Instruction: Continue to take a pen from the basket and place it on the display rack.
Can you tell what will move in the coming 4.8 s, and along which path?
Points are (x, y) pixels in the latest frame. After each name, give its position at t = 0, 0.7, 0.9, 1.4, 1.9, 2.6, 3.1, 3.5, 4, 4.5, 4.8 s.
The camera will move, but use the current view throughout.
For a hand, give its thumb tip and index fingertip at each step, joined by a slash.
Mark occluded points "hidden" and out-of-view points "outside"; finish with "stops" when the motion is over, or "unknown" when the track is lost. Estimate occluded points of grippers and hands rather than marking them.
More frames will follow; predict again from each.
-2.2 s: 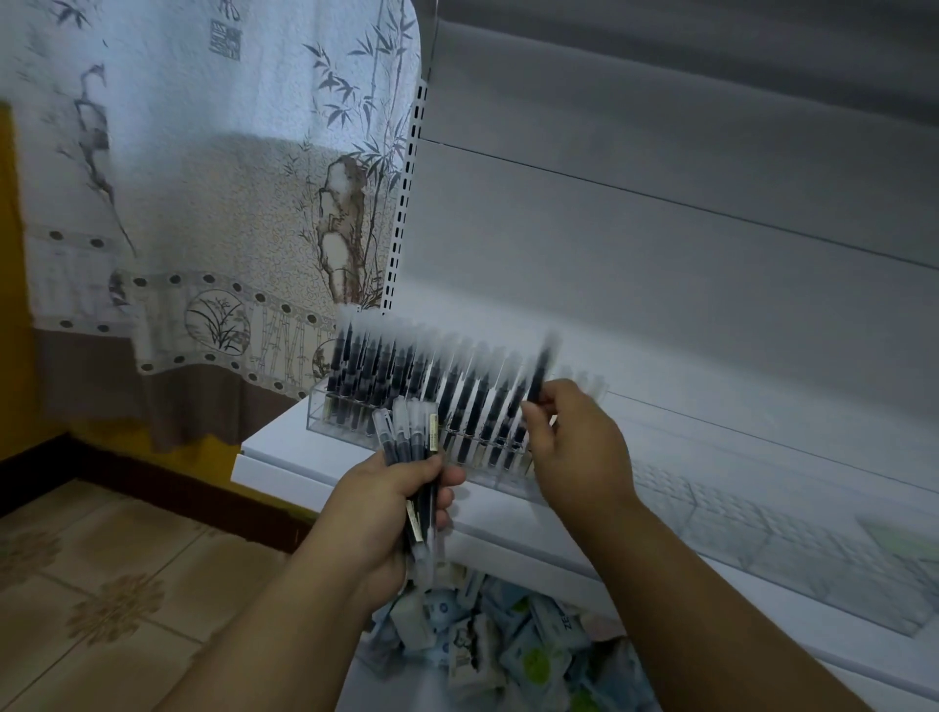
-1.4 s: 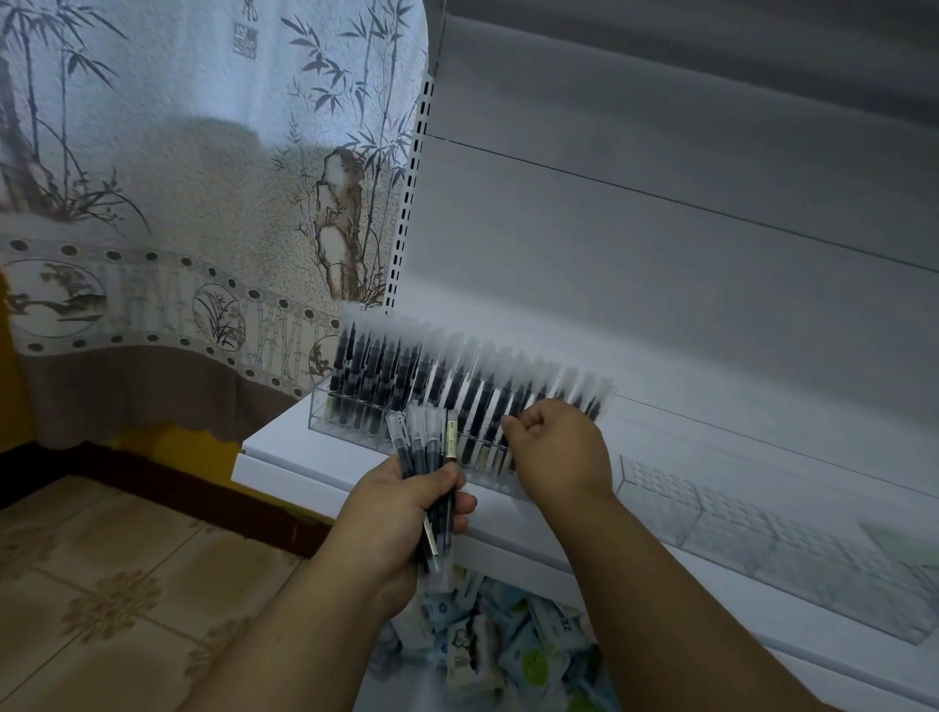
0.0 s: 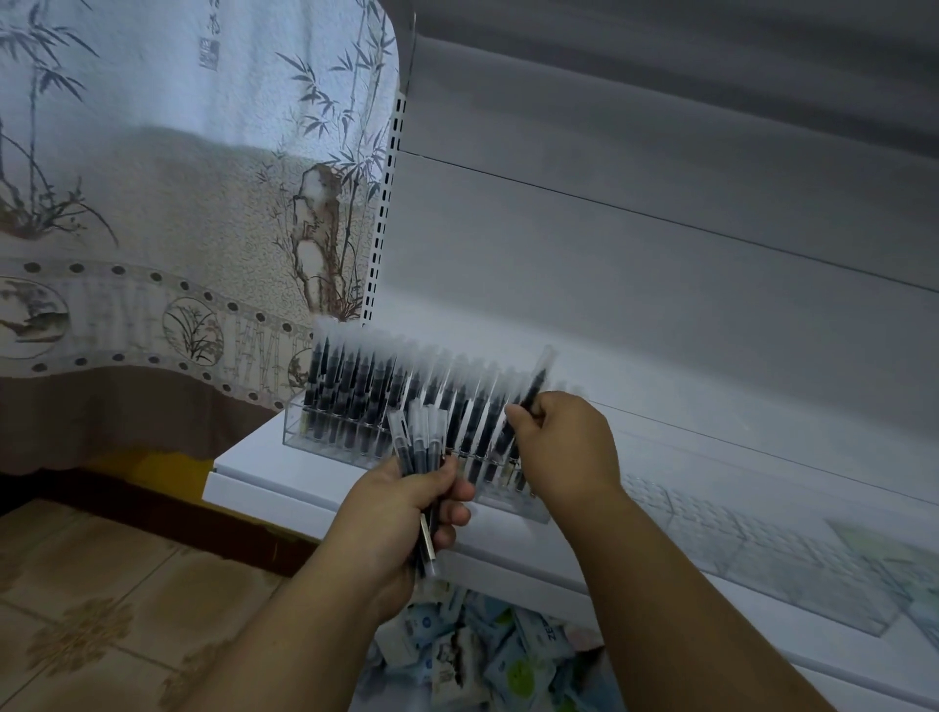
bunch of black pens: (423, 473) (439, 480) (438, 480) (425, 468) (422, 452) (438, 463) (467, 475) (456, 476) (467, 484) (495, 489) (470, 488)
black pen with clear cap: (525, 404) (499, 437) hidden hidden hidden hidden hidden hidden hidden hidden hidden
black pen with clear cap: hidden hidden hidden (509, 437) (494, 445) (527, 426) hidden hidden hidden hidden hidden
black pen with clear cap: hidden hidden hidden hidden hidden hidden (493, 464) (558, 421) (541, 441) hidden hidden
black pen with clear cap: hidden hidden hidden hidden hidden hidden hidden hidden hidden (512, 472) (585, 415)
left hand: (453, 466)/(456, 463) (464, 469)/(470, 471) (467, 469)/(473, 469) (457, 464)/(465, 463) (454, 450)/(456, 448) (468, 459)/(471, 459) (498, 466)/(508, 469) (481, 470)/(487, 475) (485, 455)/(492, 480) (522, 458)/(531, 478) (490, 462)/(501, 480)
right hand: (512, 404)/(531, 439) (483, 433)/(521, 455) (473, 420)/(521, 458) (540, 373)/(533, 399) (512, 447)/(509, 426) (515, 422)/(537, 452) (490, 423)/(501, 453) (587, 367)/(582, 370) (539, 405)/(569, 441) (520, 422)/(533, 463) (632, 352)/(622, 380)

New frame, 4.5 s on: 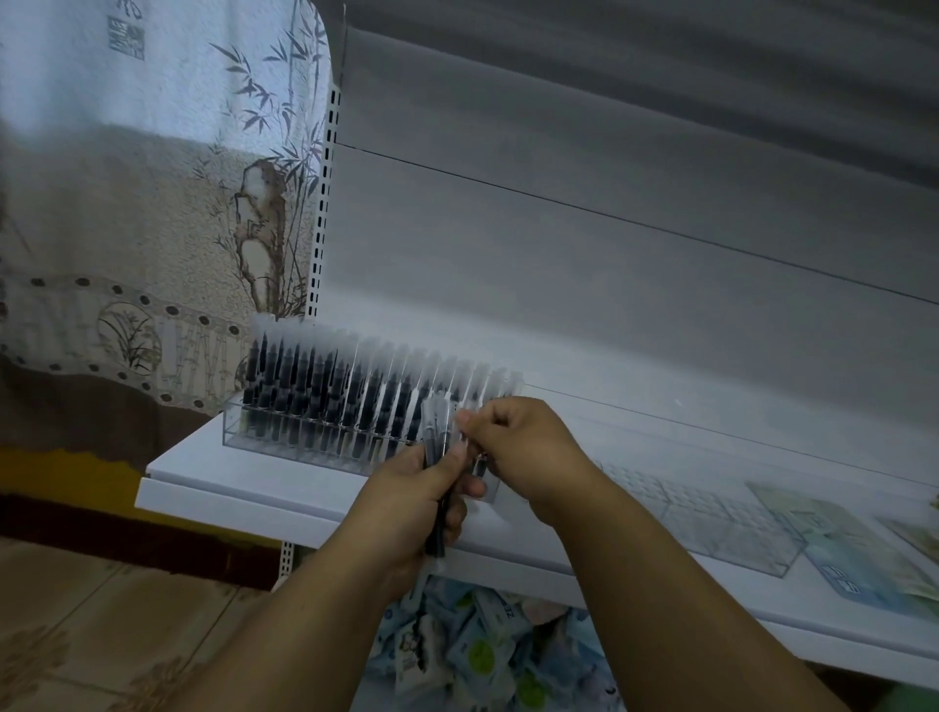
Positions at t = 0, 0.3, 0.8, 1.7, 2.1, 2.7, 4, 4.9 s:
bunch of black pens: (436, 473) (414, 474) (424, 473) (486, 466) (496, 465) (498, 471) hidden hidden
black pen with clear cap: (452, 455) (520, 398) (494, 432) hidden hidden hidden hidden hidden
black pen with clear cap: hidden hidden hidden (586, 398) (567, 404) (553, 435) (554, 425) (554, 425)
black pen with clear cap: hidden hidden hidden hidden hidden hidden (514, 460) (609, 421)
left hand: (461, 441)/(470, 460) (433, 448)/(443, 464) (439, 457)/(452, 463) (504, 458)/(522, 461) (514, 462)/(533, 465) (521, 463)/(536, 468) (540, 455)/(562, 474) (578, 481)/(576, 459)
right hand: (459, 407)/(472, 446) (560, 337)/(552, 363) (497, 396)/(520, 430) (626, 355)/(619, 367) (599, 362)/(597, 378) (571, 395)/(583, 418) (610, 382)/(614, 374) (661, 365)/(666, 375)

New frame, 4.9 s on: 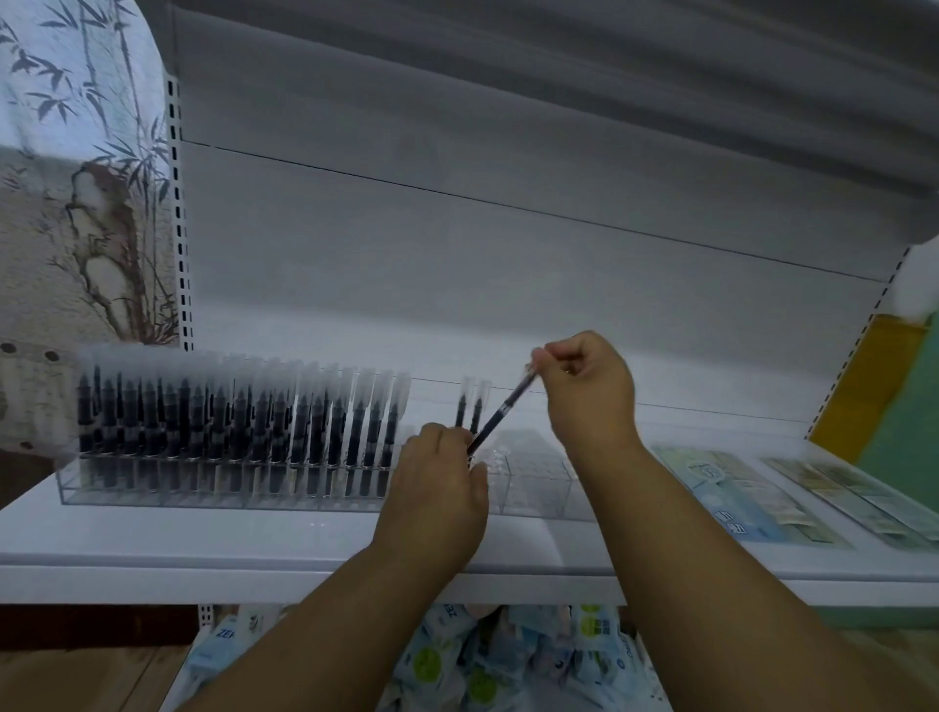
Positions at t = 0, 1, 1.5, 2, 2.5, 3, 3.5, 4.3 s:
black pen with clear cap: (503, 410) (495, 422) (487, 422) stops
left hand: (477, 475)/(474, 454) (464, 498)/(482, 449) (444, 524)/(468, 479) (456, 491)/(478, 438) (129, 666)/(157, 584) outside outside outside
right hand: (541, 348)/(547, 358) (510, 368)/(519, 378) (498, 377)/(497, 383) (504, 391)/(500, 363) (124, 470)/(123, 413) outside outside outside

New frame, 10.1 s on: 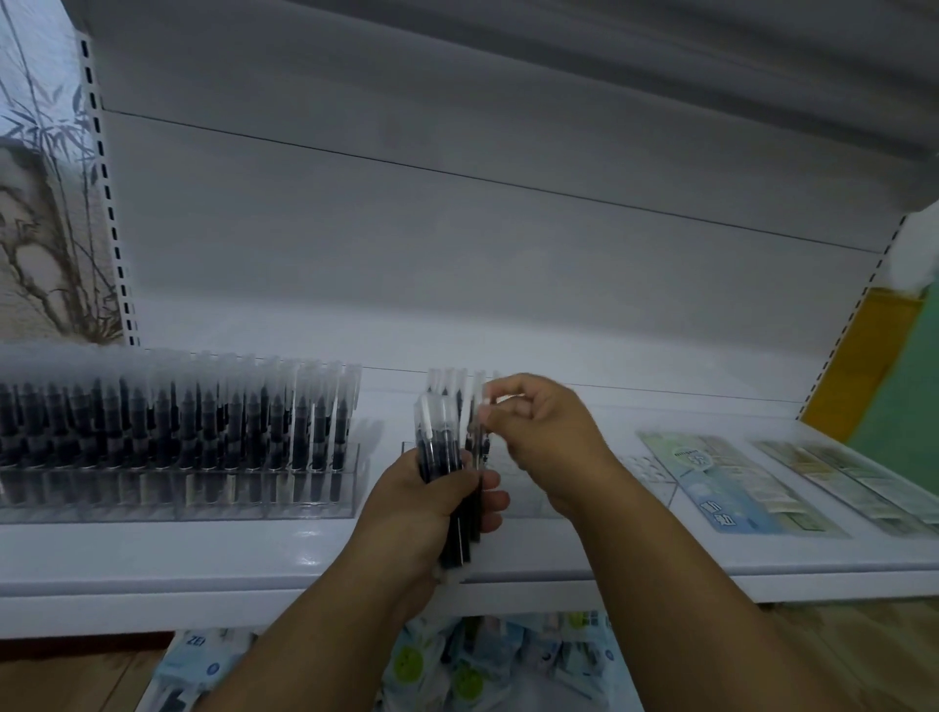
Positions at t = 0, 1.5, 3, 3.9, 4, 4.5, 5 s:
bunch of black pens: (446, 470) (476, 473) (476, 475) (475, 474) (484, 474) (504, 472) (483, 460)
black pen with clear cap: (481, 448) hidden hidden (509, 423) stops
black pen with clear cap: hidden (499, 456) hidden (524, 427) stops
black pen with clear cap: hidden hidden (519, 446) (553, 427) stops
black pen with clear cap: hidden hidden hidden hidden hidden (533, 448) (553, 416)
left hand: (473, 473)/(476, 460) (502, 463)/(505, 458) (508, 457)/(514, 471) (506, 463)/(516, 467) (510, 461)/(524, 468) (529, 451)/(544, 462) (512, 450)/(521, 453)
right hand: (482, 405)/(483, 391) (494, 403)/(492, 398) (508, 409)/(516, 389) (545, 373)/(541, 350) (516, 388)/(508, 369) (539, 399)/(540, 390) (575, 383)/(577, 353)

